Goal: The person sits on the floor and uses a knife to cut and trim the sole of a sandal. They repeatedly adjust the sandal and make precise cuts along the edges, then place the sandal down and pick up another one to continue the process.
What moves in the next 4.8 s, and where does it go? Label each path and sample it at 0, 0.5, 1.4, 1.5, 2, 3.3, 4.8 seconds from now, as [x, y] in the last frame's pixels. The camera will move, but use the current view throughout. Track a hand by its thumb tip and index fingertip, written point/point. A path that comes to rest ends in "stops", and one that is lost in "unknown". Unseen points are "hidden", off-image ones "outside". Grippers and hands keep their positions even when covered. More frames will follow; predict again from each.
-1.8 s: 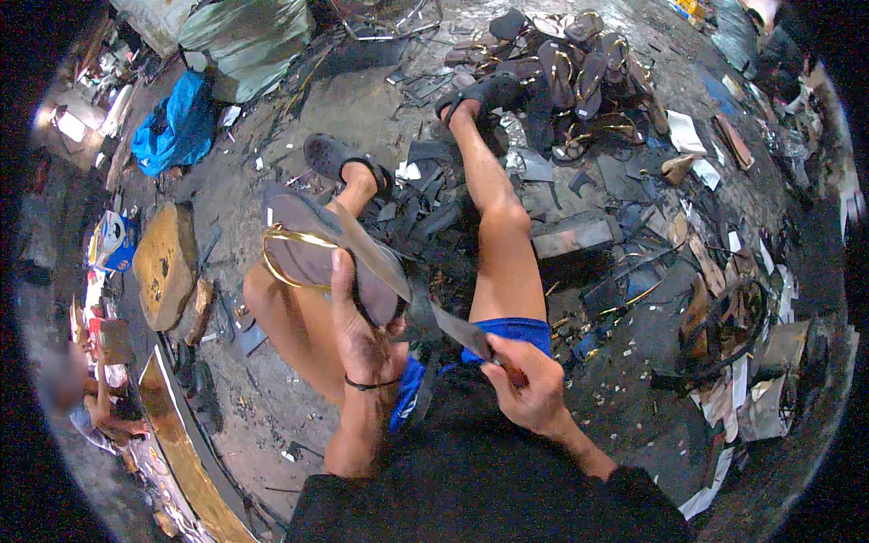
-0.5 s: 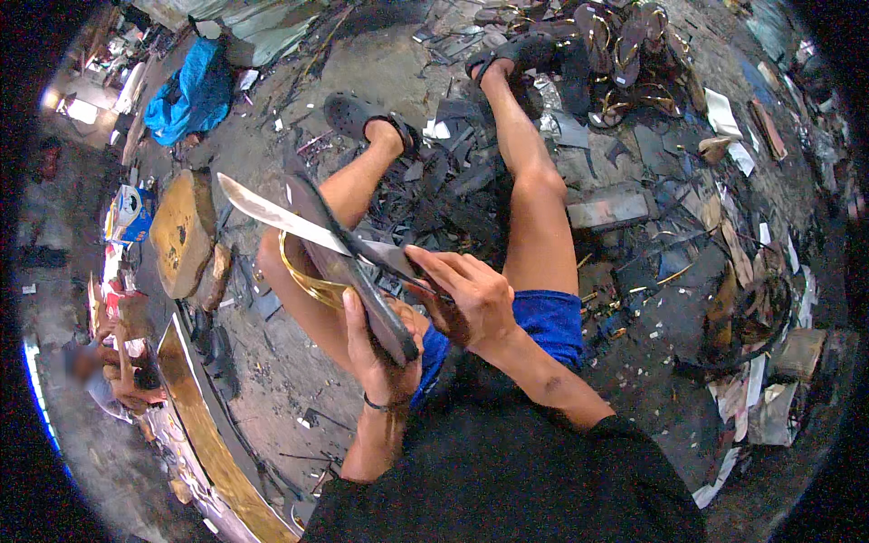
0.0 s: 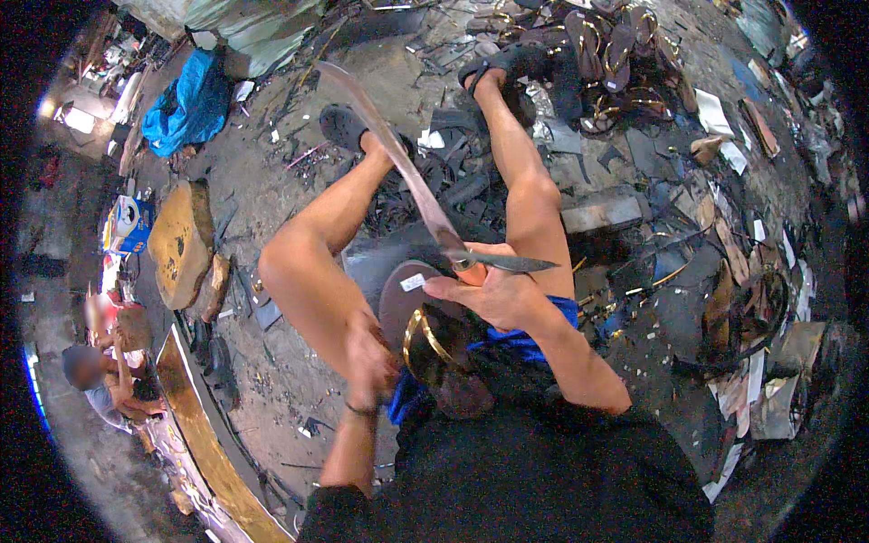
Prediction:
long knife with orange handle: [421, 197] [417, 350] [415, 190] [405, 189] [503, 294] [371, 283] [525, 119]
brown sandal with gold straps: [432, 339] [368, 363] [372, 288] [369, 299] [391, 222] [375, 325] hidden
left hand: [410, 333]/[396, 307] [302, 292]/[322, 282] [318, 299]/[305, 280] [361, 347]/[373, 341] [393, 221]/[409, 209] [383, 352]/[397, 338] [205, 196]/[209, 190]
right hand: [430, 280]/[438, 260] [489, 388]/[486, 358] [457, 266]/[455, 209] [454, 281]/[455, 224] [528, 338]/[537, 315] [412, 307]/[408, 286] [517, 184]/[533, 144]

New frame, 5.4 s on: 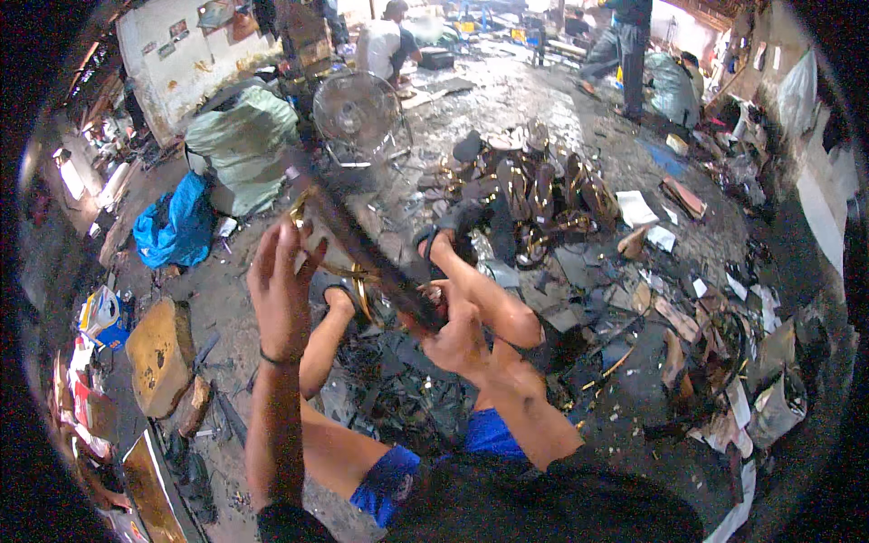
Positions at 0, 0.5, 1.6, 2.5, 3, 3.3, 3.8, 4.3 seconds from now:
long knife with orange handle: [473, 333] [483, 374] [455, 383] [412, 363] [393, 353] [404, 354] [404, 396] [405, 442]
brown sandal with gold straps: [346, 231] [392, 364] [389, 362] [397, 368] [361, 396] [414, 433] [341, 455] [361, 473]
brown sandal with gold straps: hidden [409, 328] [401, 325] [408, 331] [428, 332] stops
left hand: [309, 244]/[308, 217] [418, 406]/[418, 371] [420, 391]/[407, 373] [423, 400]/[417, 377] [375, 454]/[368, 430] [411, 469]/[403, 453] [305, 406]/[304, 390] [343, 440]/[345, 425]
right hand: [401, 322]/[420, 296] [463, 352]/[468, 347] [452, 392]/[461, 380] [414, 364]/[420, 355] [385, 362]/[398, 368] [392, 393]/[411, 393] [471, 429]/[467, 403] [476, 454]/[468, 431]

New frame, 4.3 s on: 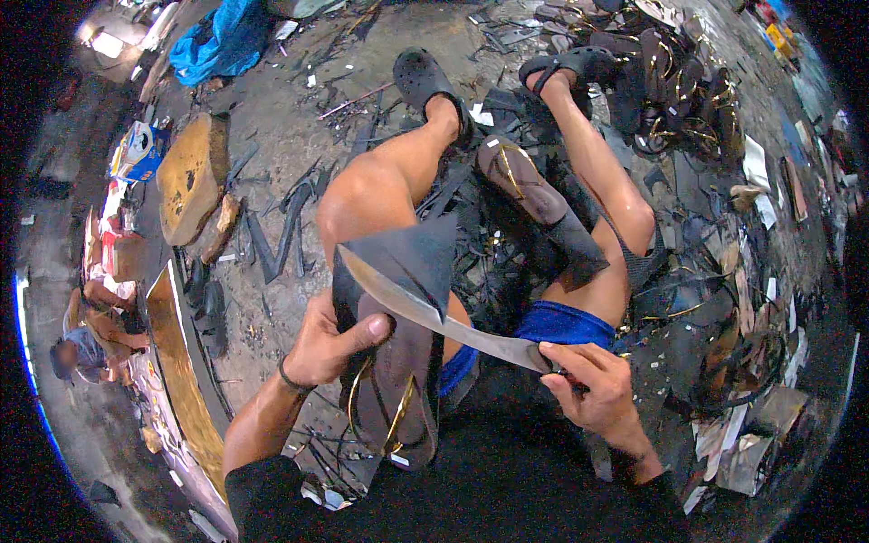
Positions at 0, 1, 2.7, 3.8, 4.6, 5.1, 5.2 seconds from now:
long knife with orange handle: [462, 333] [460, 218] [486, 336] [448, 197] [413, 301] [370, 261] [344, 246]
brown sandal with gold straps: [396, 373] [382, 291] [385, 263] [433, 324] [401, 358] [422, 362] [430, 361]
left hand: [384, 324]/[391, 296] [393, 333]/[428, 314] [392, 268]/[413, 255] [437, 348]/[420, 316] [373, 296]/[369, 269] [425, 306]/[416, 276] [447, 309]/[436, 267]
right hand: [540, 379]/[545, 348] [502, 327]/[539, 233] [544, 394]/[550, 369] [442, 269]/[445, 264] [495, 345]/[495, 314] [455, 283]/[442, 256] [444, 263]/[423, 235]

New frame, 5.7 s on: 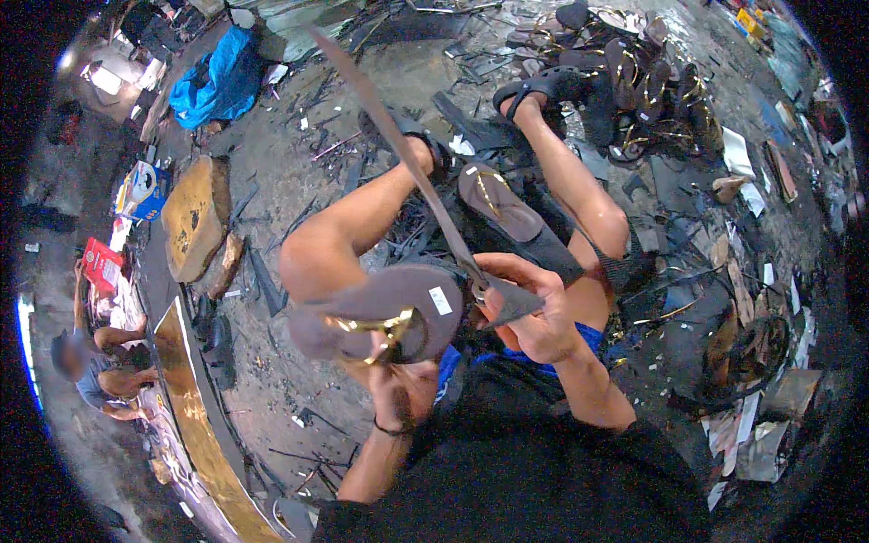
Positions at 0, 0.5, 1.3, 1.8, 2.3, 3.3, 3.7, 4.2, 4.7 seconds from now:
long knife with orange handle: [428, 193] [502, 310] [454, 339] [380, 297] [401, 217] [389, 264] [699, 146] [600, 248] [647, 177]
brown sandal with gold straps: [377, 319] [389, 261] [383, 330] [386, 338] [421, 349] [387, 359] hidden hidden hidden
brown sandal with gold straps: [500, 201] [500, 201] [500, 201] [500, 201] [500, 201] [500, 201] [501, 206] [484, 214] [441, 306]
left hand: [384, 352]/[411, 326] [385, 269]/[397, 248] [386, 348]/[401, 336] [375, 350]/[402, 347] [409, 364]/[408, 335] [325, 266]/[337, 259] [489, 227]/[505, 193] [459, 210]/[474, 189] [409, 225]/[417, 214]
right hand: [480, 299]/[461, 261] [535, 367]/[546, 348] [488, 367]/[488, 346] [438, 332]/[430, 301] [403, 284]/[409, 275] [431, 325]/[434, 305] [694, 173]/[659, 175] [606, 284]/[604, 291] [629, 225]/[611, 225]

